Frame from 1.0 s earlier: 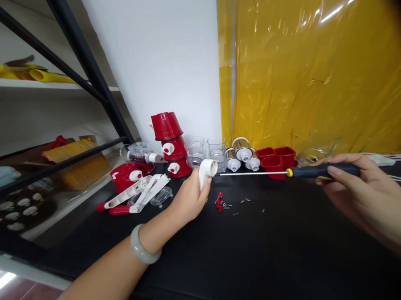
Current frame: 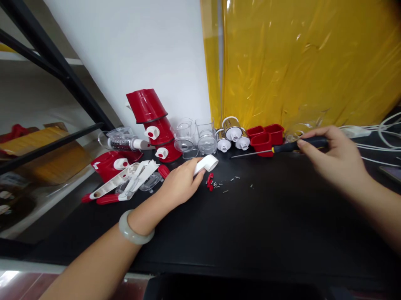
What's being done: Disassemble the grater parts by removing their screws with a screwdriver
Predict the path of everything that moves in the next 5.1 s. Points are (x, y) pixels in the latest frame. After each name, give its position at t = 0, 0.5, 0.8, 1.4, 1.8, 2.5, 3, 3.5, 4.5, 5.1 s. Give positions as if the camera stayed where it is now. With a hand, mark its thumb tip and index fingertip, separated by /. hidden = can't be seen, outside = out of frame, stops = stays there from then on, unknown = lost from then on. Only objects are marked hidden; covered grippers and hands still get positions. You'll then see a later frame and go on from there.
black and yellow screwdriver: (277, 149) (262, 162) (261, 166) (261, 167) stops
white crank handle with red grip: (200, 167) (200, 166) (200, 169) (201, 174) (202, 176) (207, 172) (215, 172) (210, 162) (221, 191) (218, 193)
left hand: (203, 171)/(204, 160) (206, 171)/(204, 165) (207, 171)/(201, 171) (210, 177)/(200, 177) (215, 179)/(199, 184) (214, 183)/(211, 168) (218, 189)/(217, 166) (208, 170)/(208, 152) (214, 191)/(225, 183) (214, 193)/(223, 184)
right hand: (298, 141)/(304, 138) (276, 169)/(273, 162) (276, 173)/(271, 166) (276, 174)/(270, 167) (272, 172)/(269, 165) (224, 177)/(221, 174) (229, 179)/(226, 183) (236, 184)/(234, 186) (229, 190)/(231, 199) (230, 191)/(235, 202)

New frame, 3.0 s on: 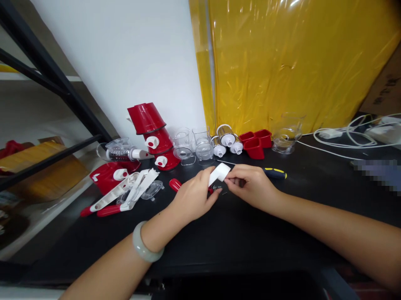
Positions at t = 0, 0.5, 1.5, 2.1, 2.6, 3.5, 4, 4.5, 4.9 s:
white crank handle with red grip: (214, 176) (209, 166) (221, 191) (219, 193) (222, 199) (220, 201) (220, 201) (218, 197) (188, 164)
white crank cover plate: hidden hidden hidden (228, 190) (232, 199) (230, 200) (231, 202) (231, 198) (239, 174)
left hand: (218, 191)/(216, 170) (208, 174)/(207, 158) (215, 192)/(225, 184) (215, 194)/(223, 184) (221, 201)/(231, 191) (222, 200)/(233, 184) (224, 201)/(233, 184) (217, 198)/(227, 179) (199, 169)/(191, 154)
right hand: (227, 181)/(225, 184) (234, 186)/(232, 188) (229, 190)/(230, 198) (230, 190)/(235, 199) (231, 200)/(231, 203) (228, 201)/(233, 205) (230, 201)/(231, 204) (234, 194)/(242, 203) (246, 177)/(251, 185)

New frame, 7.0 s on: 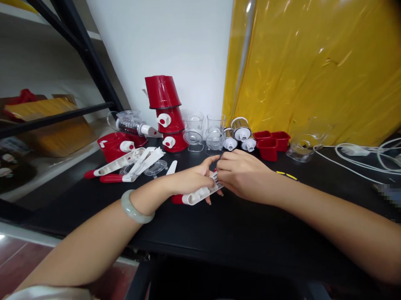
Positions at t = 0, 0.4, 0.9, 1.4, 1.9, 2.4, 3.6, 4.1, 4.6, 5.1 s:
white crank handle with red grip: (204, 192) (206, 191) (205, 190) (207, 186) (206, 187) (207, 184) (205, 179) (206, 170) (207, 173) (209, 179)
small red crank latch: (207, 159) (216, 171) (216, 171) (216, 170) (216, 170) hidden hidden (214, 165) (216, 167) (217, 172)
left hand: (217, 188)/(219, 158) (219, 186)/(219, 158) (214, 187)/(216, 156) (213, 184)/(218, 157) (212, 185)/(218, 159) (214, 181)/(216, 157) (211, 173)/(216, 159) (209, 167)/(209, 155) (211, 170)/(213, 158) (217, 172)/(218, 161)
right hand: (218, 181)/(224, 183) (220, 180)/(223, 184) (219, 183)/(225, 187) (220, 180)/(225, 184) (221, 180)/(224, 184) (220, 179)/(222, 183) (218, 178)/(217, 179) (218, 185)/(219, 191) (226, 169)/(225, 167) (221, 171)/(225, 176)

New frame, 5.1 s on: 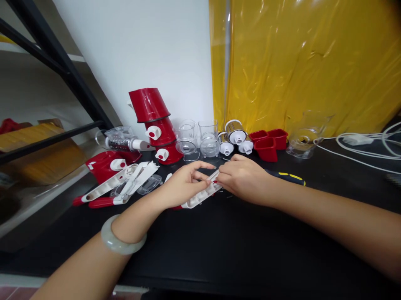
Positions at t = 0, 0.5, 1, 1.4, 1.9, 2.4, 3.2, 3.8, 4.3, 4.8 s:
white crank handle with red grip: (207, 192) (208, 190) (211, 188) (211, 190) (213, 192) (212, 190) (128, 175) (146, 172) (151, 171) (145, 177)
white crank cover plate: (169, 178) (169, 178) (169, 178) (169, 178) (169, 178) (169, 178) (169, 178) (157, 197) stops
small red crank latch: (214, 182) (215, 180) (217, 182) (218, 184) hidden hidden hidden hidden (221, 198) (221, 198)
left hand: (214, 184)/(215, 170) (218, 186)/(218, 170) (215, 185)/(219, 168) (216, 188)/(223, 170) (217, 189)/(222, 175) (218, 188)/(220, 175) (129, 170)/(132, 157) (146, 179)/(150, 170) (151, 176)/(155, 171) (150, 178)/(149, 170)
right hand: (219, 181)/(224, 185) (217, 181)/(223, 180) (219, 185)/(216, 174) (219, 188)/(215, 174) (219, 191)/(217, 177) (219, 189)/(215, 181) (203, 234)/(189, 203) (152, 217)/(151, 201) (247, 133)/(250, 101) (311, 116)/(316, 111)

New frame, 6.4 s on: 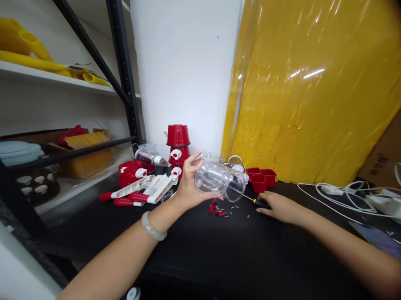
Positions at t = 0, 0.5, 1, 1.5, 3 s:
black and yellow screwdriver: (257, 202) (305, 196) (312, 221) (301, 221) (281, 199)
clear plastic grater housing: (219, 179) (217, 179) (216, 194) (217, 196) (212, 189)
left hand: (223, 199)/(210, 164) (219, 202)/(213, 164) (216, 212)/(220, 179) (217, 216)/(221, 181) (217, 206)/(216, 175)
right hand: (258, 210)/(258, 204) (311, 207)/(310, 199) (325, 235)/(315, 220) (314, 234)/(307, 221) (288, 178)/(287, 194)

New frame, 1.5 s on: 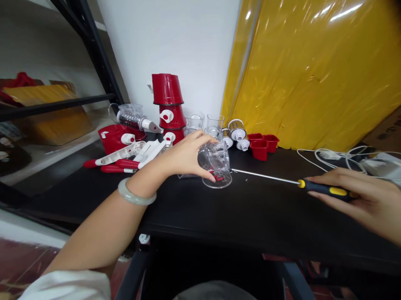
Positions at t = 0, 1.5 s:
black and yellow screwdriver: (305, 184) (282, 163)
clear plastic grater housing: (214, 162) (209, 154)
left hand: (214, 181)/(219, 145) (214, 172)/(213, 138)
right hand: (317, 196)/(311, 184) (295, 142)/(289, 159)

